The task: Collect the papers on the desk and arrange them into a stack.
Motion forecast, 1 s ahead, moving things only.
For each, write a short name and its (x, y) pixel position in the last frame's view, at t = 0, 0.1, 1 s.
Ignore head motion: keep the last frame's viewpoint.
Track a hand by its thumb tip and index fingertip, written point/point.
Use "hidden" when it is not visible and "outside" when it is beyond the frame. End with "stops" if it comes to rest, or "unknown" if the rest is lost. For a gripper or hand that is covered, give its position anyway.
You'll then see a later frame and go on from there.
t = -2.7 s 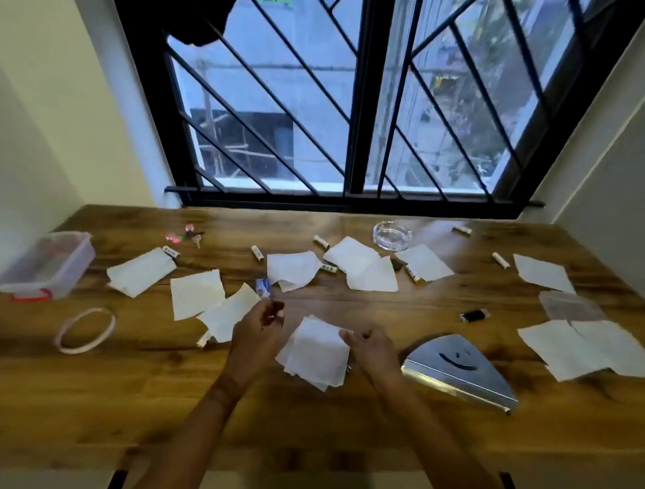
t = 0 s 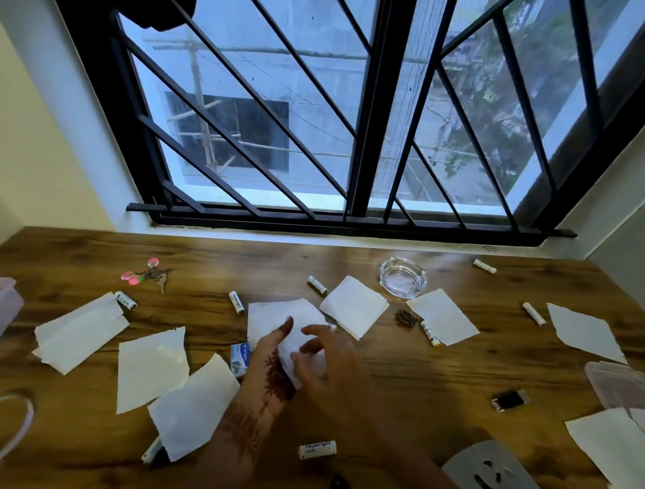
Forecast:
stack of white paper tissues: hidden (301, 341) (328, 336)
right hand: (287, 350)/(294, 321) (311, 327)/(310, 313) (356, 312)/(357, 315)

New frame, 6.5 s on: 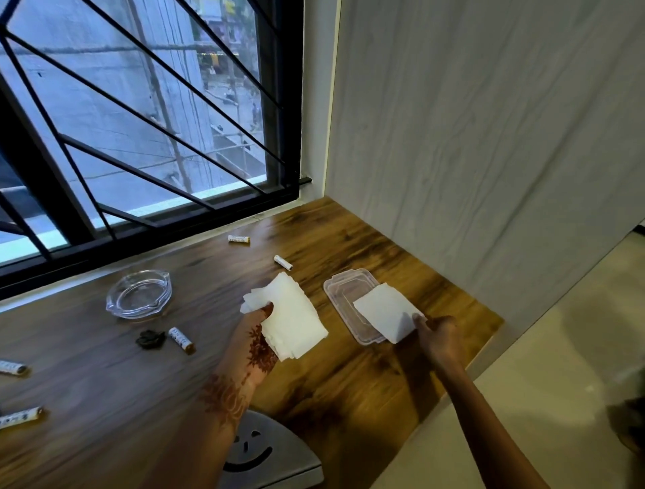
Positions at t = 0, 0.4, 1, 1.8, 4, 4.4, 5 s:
stack of white paper tissues: hidden hidden (265, 317) outside hidden hidden hidden
white paper tissue: (388, 312) (388, 310) (280, 319) hidden hidden hidden hidden
right hand: (414, 313)/(429, 322) (408, 312)/(415, 321) (271, 294)/(280, 296) (24, 384)/(20, 394) outside outside unknown

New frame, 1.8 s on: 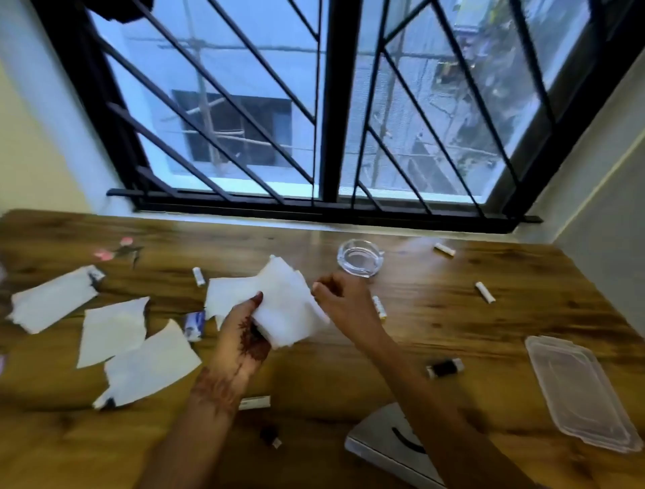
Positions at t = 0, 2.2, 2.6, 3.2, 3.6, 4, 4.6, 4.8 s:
stack of white paper tissues: (287, 305) hidden outside outside outside outside outside outside
white paper tissue: (151, 364) (107, 368) (92, 353) outside hidden hidden hidden hidden
white paper tissue: (112, 331) (112, 331) (112, 331) (112, 331) (110, 328) (100, 321) outside outside
right hand: (316, 284)/(311, 289) (123, 405)/(128, 370) (125, 341)/(127, 340) outside (131, 346)/(127, 327) (109, 327)/(116, 323) outside outside

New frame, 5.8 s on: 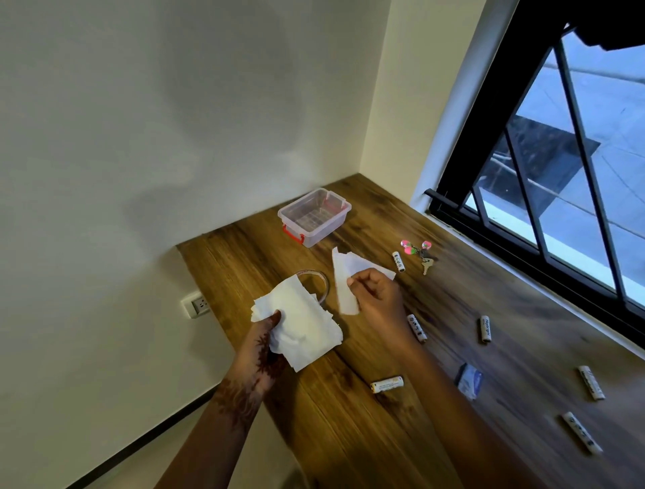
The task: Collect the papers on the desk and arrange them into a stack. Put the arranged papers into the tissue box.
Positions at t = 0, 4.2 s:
stack of white paper tissues: (299, 323) outside
left hand: (298, 308)/(304, 305) outside
right hand: (349, 280)/(347, 283) outside

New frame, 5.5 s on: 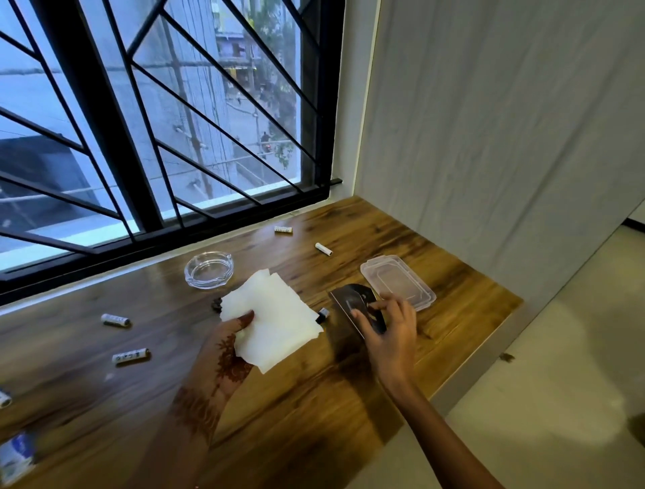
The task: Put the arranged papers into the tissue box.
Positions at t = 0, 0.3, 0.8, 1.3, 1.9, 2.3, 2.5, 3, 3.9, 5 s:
stack of white paper tissues: hidden (312, 302) (363, 268) (372, 259) (364, 280) (374, 294) (370, 299) (366, 304) (390, 230) (379, 191)
metal smiley-face tissue holder: (357, 309) (366, 327) (366, 327) (366, 327) (366, 327) (366, 327) (366, 327) (360, 316) (381, 241) (370, 199)
right hand: (353, 310)/(367, 301) (336, 280)/(335, 278) (376, 274)/(384, 261) (386, 279)/(390, 268) (378, 309)/(382, 290) (379, 314)/(385, 299) (379, 319)/(378, 311) (366, 329)/(384, 300) (388, 259)/(394, 249) (379, 210)/(384, 202)

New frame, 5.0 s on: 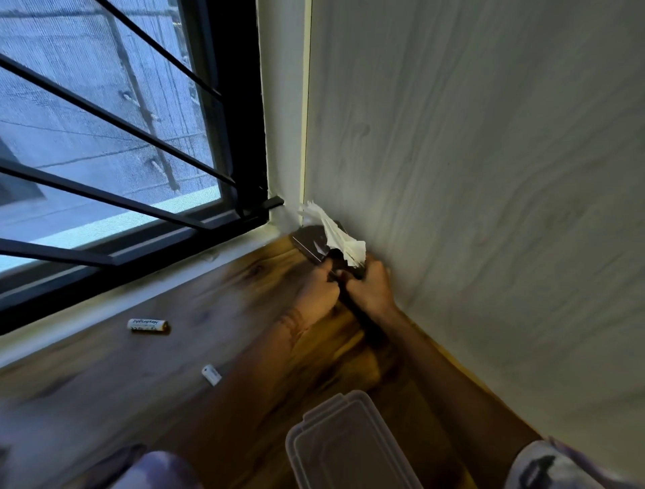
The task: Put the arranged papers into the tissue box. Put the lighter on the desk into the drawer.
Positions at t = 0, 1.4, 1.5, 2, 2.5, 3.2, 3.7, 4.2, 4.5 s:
stack of white paper tissues: (338, 237) (348, 258) stops
metal smiley-face tissue holder: (322, 249) (327, 264) stops

